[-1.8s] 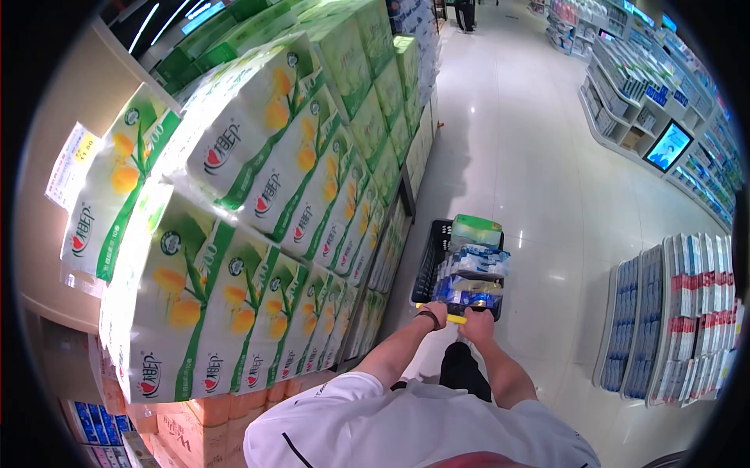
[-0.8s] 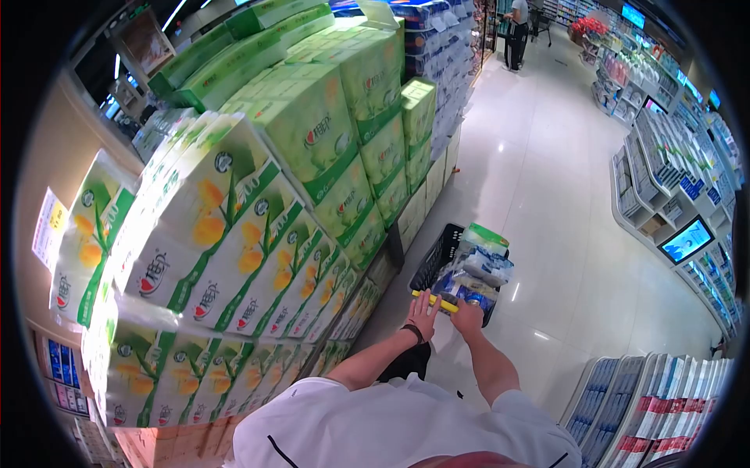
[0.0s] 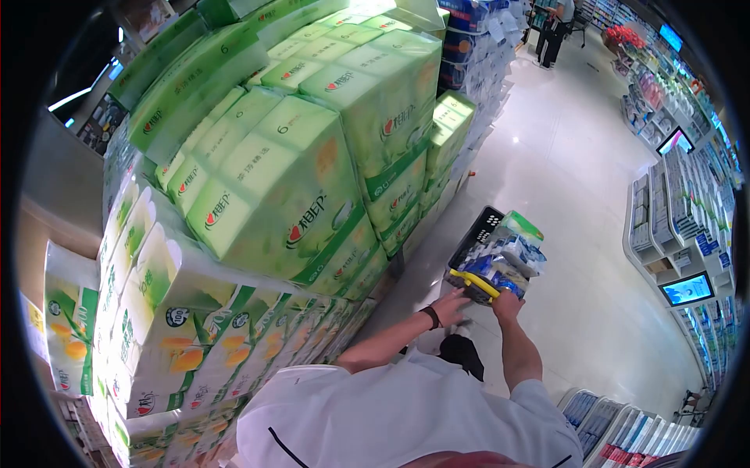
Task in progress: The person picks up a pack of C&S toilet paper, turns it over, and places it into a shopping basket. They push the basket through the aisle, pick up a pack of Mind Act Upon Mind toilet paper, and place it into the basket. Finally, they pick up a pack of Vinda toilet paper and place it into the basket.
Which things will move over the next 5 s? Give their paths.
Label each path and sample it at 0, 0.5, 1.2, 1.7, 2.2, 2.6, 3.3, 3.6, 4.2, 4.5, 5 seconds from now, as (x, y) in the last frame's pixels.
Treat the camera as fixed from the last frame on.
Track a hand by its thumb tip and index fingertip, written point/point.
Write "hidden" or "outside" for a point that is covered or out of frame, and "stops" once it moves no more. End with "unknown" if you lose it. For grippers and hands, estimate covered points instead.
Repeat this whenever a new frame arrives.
black wheeled shopping basket with yellow handle: (490, 256) (507, 229) (525, 212) (522, 208) (515, 202) (516, 192) (549, 175) (554, 164) (551, 136) (547, 126) (543, 111)
blue and white C&S toilet paper pack: (517, 252) (535, 222) (549, 207) (546, 203) (538, 197) (542, 190) (568, 177) (572, 163) (564, 132) (557, 122) (548, 106)
blue and gold Vinda toilet paper pack: (497, 276) (520, 244) (533, 226) (531, 221) (523, 216) (528, 209) (556, 194) (564, 181) (561, 149) (557, 138) (553, 121)
left hand: (459, 318)/(467, 297) (405, 89)/(398, 45) (403, 113)/(378, 57) (386, 112)/(372, 55) (467, 165)/(469, 157) (480, 217)/(480, 217) (537, 207)/(535, 193) (555, 190)/(543, 182) (563, 166)/(553, 166) (564, 155)/(556, 155) (562, 138)/(556, 139)
right hand: (497, 300)/(501, 295) (515, 266)/(521, 261) (525, 243)/(531, 240) (526, 241)/(531, 239) (525, 235)/(530, 234) (527, 228)/(532, 228) (545, 210)/(551, 212) (554, 196)/(559, 198) (566, 165)/(570, 166) (568, 157)/(571, 155) (567, 137)/(569, 135)

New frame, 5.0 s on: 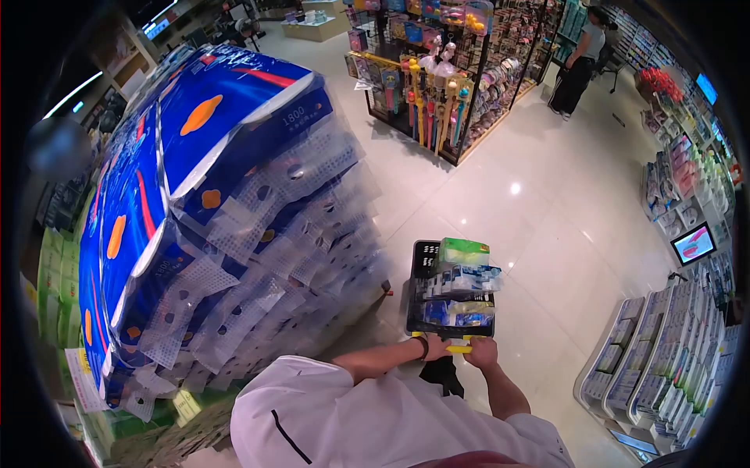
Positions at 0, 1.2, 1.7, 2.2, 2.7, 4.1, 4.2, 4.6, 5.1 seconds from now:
black wheeled shopping basket with yellow handle: (451, 290) (434, 197) (416, 174) (396, 150) (379, 135) (315, 110) (312, 107) (304, 100) (298, 96)
blue and white C&S toilet paper pack: (468, 280) (446, 180) (426, 157) (402, 135) (382, 122) (319, 99) (316, 97) (309, 90) (302, 87)
blue and gold Vinda toilet paper pack: (458, 314) (454, 206) (439, 179) (415, 152) (397, 135) (331, 107) (327, 104) (318, 97) (311, 93)
left hand: (450, 356)/(446, 346) (459, 245)/(453, 245) (447, 213)/(442, 215) (430, 181)/(427, 185) (414, 160)/(410, 165) (342, 116)/(341, 121) (337, 112)/(337, 117) (326, 110)/(325, 114) (315, 105)/(315, 108)
right hand: (465, 350)/(472, 346) (468, 240)/(469, 240) (455, 207)/(458, 206) (436, 175)/(437, 173) (418, 151)/(419, 150) (347, 115)/(350, 113) (344, 113)/(346, 111) (330, 105)/(333, 104) (321, 101)/(322, 100)

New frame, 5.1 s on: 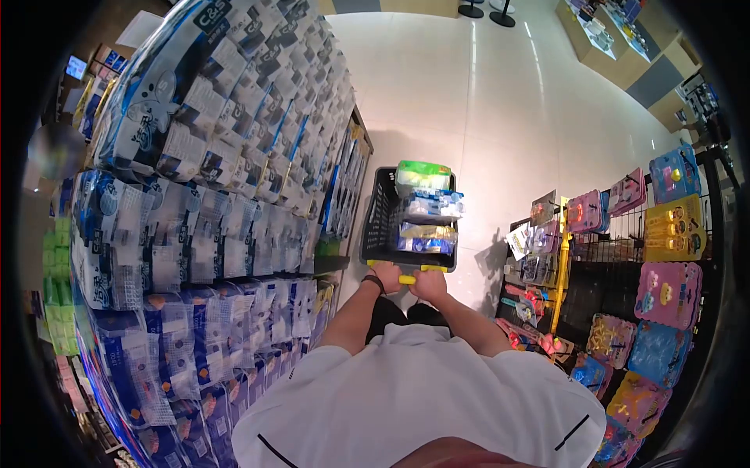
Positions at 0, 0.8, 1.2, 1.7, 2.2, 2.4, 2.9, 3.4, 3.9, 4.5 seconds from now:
black wheeled shopping basket with yellow handle: (410, 219) (402, 167) (399, 144) (394, 119) (388, 102) (394, 98) (395, 85) (379, 77) (380, 77) (372, 73)
blue and white C&S toilet paper pack: (434, 206) (424, 154) (421, 132) (414, 111) (410, 88) (413, 84) (411, 71) (388, 63) (374, 61) (368, 62)
blue and gold Vinda toilet paper pack: (427, 239) (421, 183) (419, 161) (414, 136) (411, 109) (416, 105) (418, 88) (401, 77) (387, 75) (384, 71)
left hand: (398, 283)/(395, 280) (406, 229)/(401, 228) (409, 204)/(404, 204) (406, 170)/(404, 172) (405, 135)/(401, 136) (407, 127)/(404, 129) (417, 109)/(412, 112) (417, 89)/(413, 93) (418, 77)/(410, 90) (414, 72)/(409, 83)
right hand: (412, 284)/(418, 280) (418, 227)/(424, 225) (420, 201)/(427, 200) (419, 171)/(425, 168) (416, 137)/(424, 135) (418, 130)/(426, 127) (424, 106)/(430, 104) (420, 85)/(423, 83) (416, 84)/(420, 77) (413, 77)/(413, 72)

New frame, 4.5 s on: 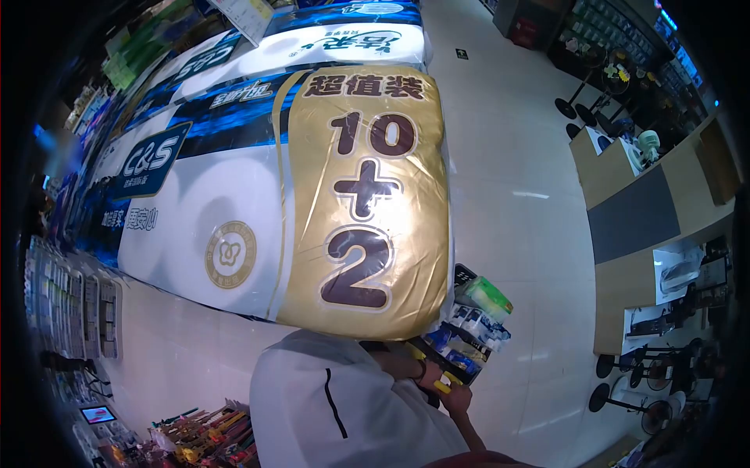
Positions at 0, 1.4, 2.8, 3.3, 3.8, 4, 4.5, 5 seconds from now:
black wheeled shopping basket with yellow handle: (457, 333) (482, 277) (470, 209) (471, 194) (471, 177) (470, 172) (464, 169) (465, 158)
blue and white C&S toilet paper pack: (478, 325) (499, 271) (485, 196) (484, 177) (483, 162) (479, 158) (473, 157) (467, 174)
blue and gold Vinda toilet paper pack: (458, 350) (492, 299) (484, 224) (486, 203) (487, 186) (485, 181) (478, 181) (481, 168)
left hand: (440, 393)/(432, 384) (475, 331)/(474, 327) (485, 258)/(482, 258) (485, 237)/(483, 236) (482, 219)/(479, 218) (482, 213)/(480, 214) (499, 205)/(483, 209) (488, 192)/(480, 200)
right hand: (439, 389)/(450, 387) (491, 331)/(492, 326) (499, 256)/(501, 251) (498, 231)/(502, 228) (497, 214)/(498, 213) (496, 211)/(496, 210) (499, 175)/(499, 181) (484, 153)/(485, 172)

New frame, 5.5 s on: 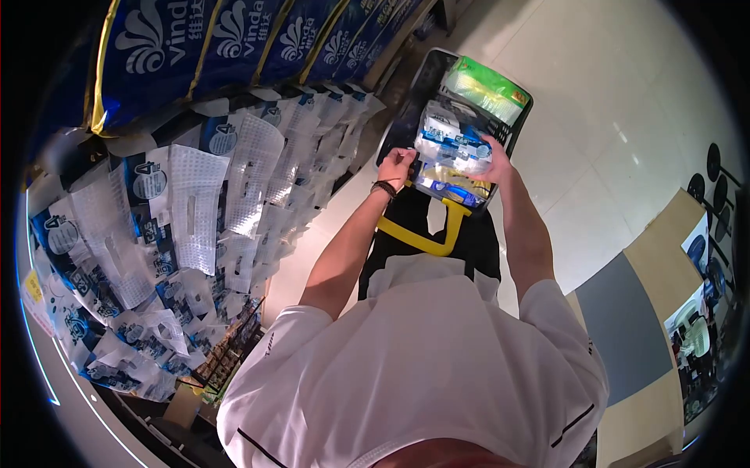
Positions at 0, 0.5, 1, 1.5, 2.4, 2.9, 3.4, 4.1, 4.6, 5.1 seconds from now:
black wheeled shopping basket with yellow handle: (454, 131) (454, 131) (454, 131) (454, 131) (454, 131) (454, 131) (454, 131) (454, 131) (460, 138) (468, 125)
blue and white C&S toilet paper pack: (454, 143) (440, 164) (421, 248) (397, 340) hidden (37, 261) (36, 211) hidden (35, 207) (35, 207)
blue and gold Vinda toilet paper pack: (451, 186) (451, 186) (451, 186) (451, 186) (451, 186) (451, 186) (451, 186) (451, 186) (463, 172) (470, 168)
left hand: (414, 152)/(410, 158) (383, 135)/(403, 157) (367, 241)/(390, 235) (306, 408)/(329, 354) outside/(138, 445) outside/(110, 409) (111, 441)/(70, 373) (93, 354)/(82, 380) (399, 224)/(352, 196) (407, 199)/(398, 193)
right hand: (483, 133)/(472, 143) (473, 175)/(463, 175) (469, 315)/(443, 293) (460, 438)/(451, 388) unknown

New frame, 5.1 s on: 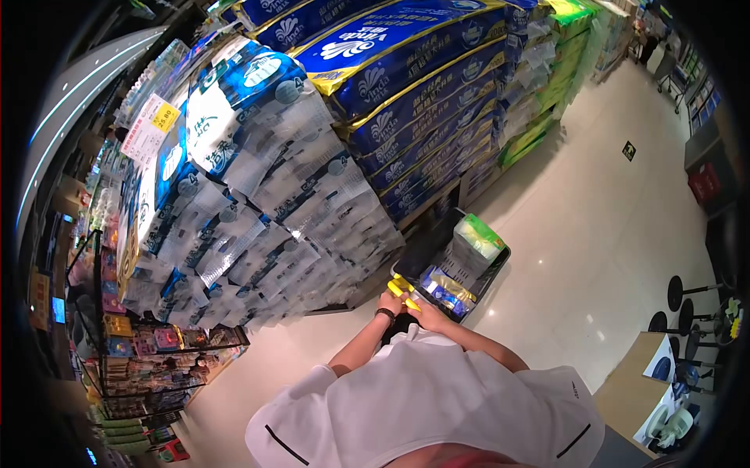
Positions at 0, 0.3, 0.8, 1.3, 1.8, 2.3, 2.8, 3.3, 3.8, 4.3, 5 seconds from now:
black wheeled shopping basket with yellow handle: (452, 264) (463, 256) (494, 228) (517, 205) (535, 191) (544, 193) (540, 200) stops
blue and gold Vinda toilet paper pack: (449, 290) (459, 280) (489, 248) (513, 224) (535, 213) (530, 219) (533, 210) (527, 222) (548, 202) (626, 168) (636, 22)
left hand: (405, 293)/(399, 291) (421, 273)/(413, 270) (460, 243)/(459, 238) (489, 235)/(487, 223) (511, 224)/(508, 213) (520, 218)/(520, 208) (529, 191)/(504, 204) (527, 198)/(514, 208) (543, 183)/(536, 196) (627, 155)/(609, 159) (637, 52)/(605, 17)
right hand: (409, 310)/(413, 303) (421, 292)/(428, 285) (458, 260)/(460, 254) (490, 240)/(494, 238) (527, 223)/(526, 217) (538, 244)/(552, 218) (540, 228)/(548, 208) (548, 224)/(542, 231) (574, 209)/(563, 215) (666, 191)/(660, 194) (674, 78)/(663, 66)

